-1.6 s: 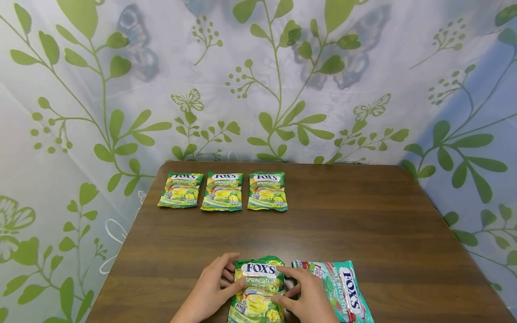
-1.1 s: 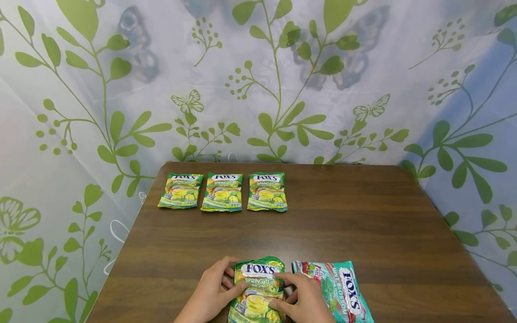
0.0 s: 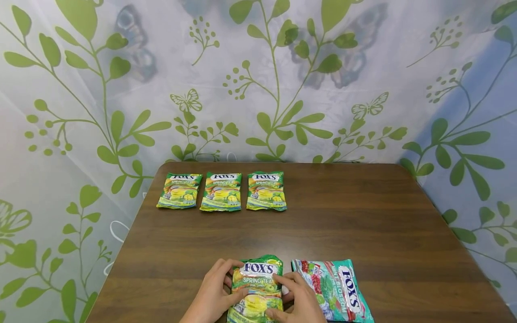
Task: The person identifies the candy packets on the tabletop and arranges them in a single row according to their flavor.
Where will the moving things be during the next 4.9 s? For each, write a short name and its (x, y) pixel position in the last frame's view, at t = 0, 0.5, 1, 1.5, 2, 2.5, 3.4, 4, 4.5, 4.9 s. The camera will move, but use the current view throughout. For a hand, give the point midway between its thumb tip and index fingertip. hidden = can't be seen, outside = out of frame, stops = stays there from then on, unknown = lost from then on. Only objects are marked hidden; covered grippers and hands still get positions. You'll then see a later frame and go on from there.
green Fox's Spring Tea candy packet: (256, 292) (256, 291) (260, 285) (270, 270) (280, 247) (287, 230) (299, 210) (303, 199) (307, 191) (310, 191)
left hand: (252, 280) (251, 280) (254, 272) (263, 257) (272, 238) (279, 221) (293, 202) (297, 191) (301, 184) (303, 186)
right hand: (273, 293) (273, 293) (277, 286) (284, 270) (296, 247) (303, 230) (315, 209) (319, 198) (321, 191) (323, 191)

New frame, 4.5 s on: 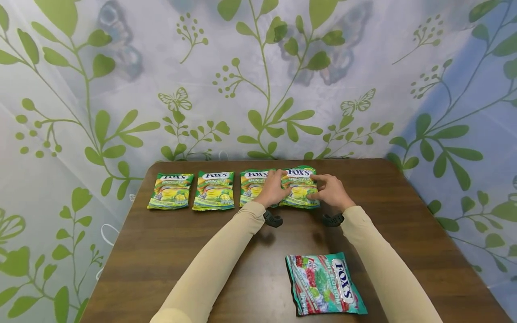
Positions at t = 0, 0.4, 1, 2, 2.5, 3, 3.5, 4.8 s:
left hand: (293, 181) (296, 182) (295, 186) (297, 184) (295, 191) (296, 209) (295, 228) (287, 266)
right hand: (313, 187) (315, 187) (315, 187) (321, 188) (326, 202) (326, 214) (335, 229) (344, 262)

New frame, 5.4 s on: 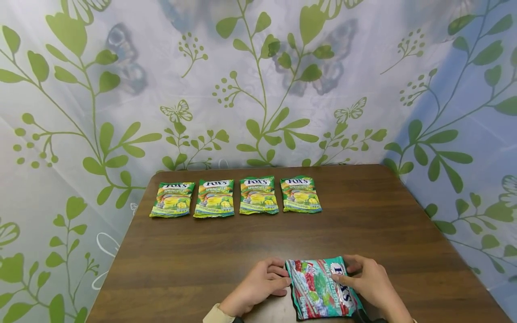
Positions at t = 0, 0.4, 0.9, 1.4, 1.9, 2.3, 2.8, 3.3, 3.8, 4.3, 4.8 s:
teal Fox's mint candy packet: (322, 288) (322, 288) (323, 288) (323, 286) (326, 279) (331, 271) (337, 256) (342, 233) (346, 218) (346, 205) (341, 199)
left hand: (291, 273) (293, 274) (295, 275) (298, 274) (306, 272) (313, 265) (320, 254) (329, 238) (334, 225) (339, 215) (341, 211)
right hand: (341, 267) (338, 269) (337, 268) (336, 266) (334, 256) (336, 244) (338, 230) (342, 211) (342, 199) (338, 189) (331, 186)

